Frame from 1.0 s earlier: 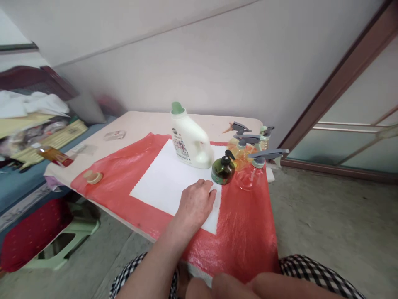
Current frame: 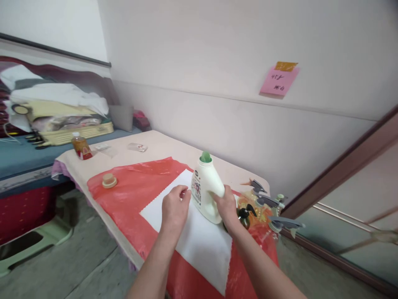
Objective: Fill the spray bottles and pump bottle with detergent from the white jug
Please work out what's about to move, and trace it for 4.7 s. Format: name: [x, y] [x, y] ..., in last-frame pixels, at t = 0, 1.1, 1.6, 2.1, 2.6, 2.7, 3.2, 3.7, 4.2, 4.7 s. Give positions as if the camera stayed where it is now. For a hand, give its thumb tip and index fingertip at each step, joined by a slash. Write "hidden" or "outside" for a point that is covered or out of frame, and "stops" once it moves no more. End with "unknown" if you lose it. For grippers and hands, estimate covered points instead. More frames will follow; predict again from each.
dark green bottle: [243, 219] [236, 224] [243, 239] [226, 234] [223, 234] [222, 229] [223, 229] [218, 223] stops
black pump head with tube: [249, 209] [244, 212] [241, 203] [200, 203] [199, 197] [193, 197] [194, 195] [186, 192] stops
left hand: [188, 191]/[189, 190] [216, 208]/[213, 196] [252, 248]/[239, 209] [217, 201]/[217, 203] [214, 201]/[216, 205] [209, 197]/[212, 202] [208, 197]/[206, 202] [201, 192]/[200, 196] [198, 191]/[198, 195] [198, 192]/[201, 198]
right hand: [214, 188]/[217, 186] [239, 210]/[240, 206] [256, 222]/[244, 209] [229, 218]/[212, 228] [230, 220]/[210, 226] [227, 232]/[223, 218] [235, 237]/[220, 215] [232, 250]/[226, 211] [235, 260]/[229, 214] [235, 243]/[225, 212]

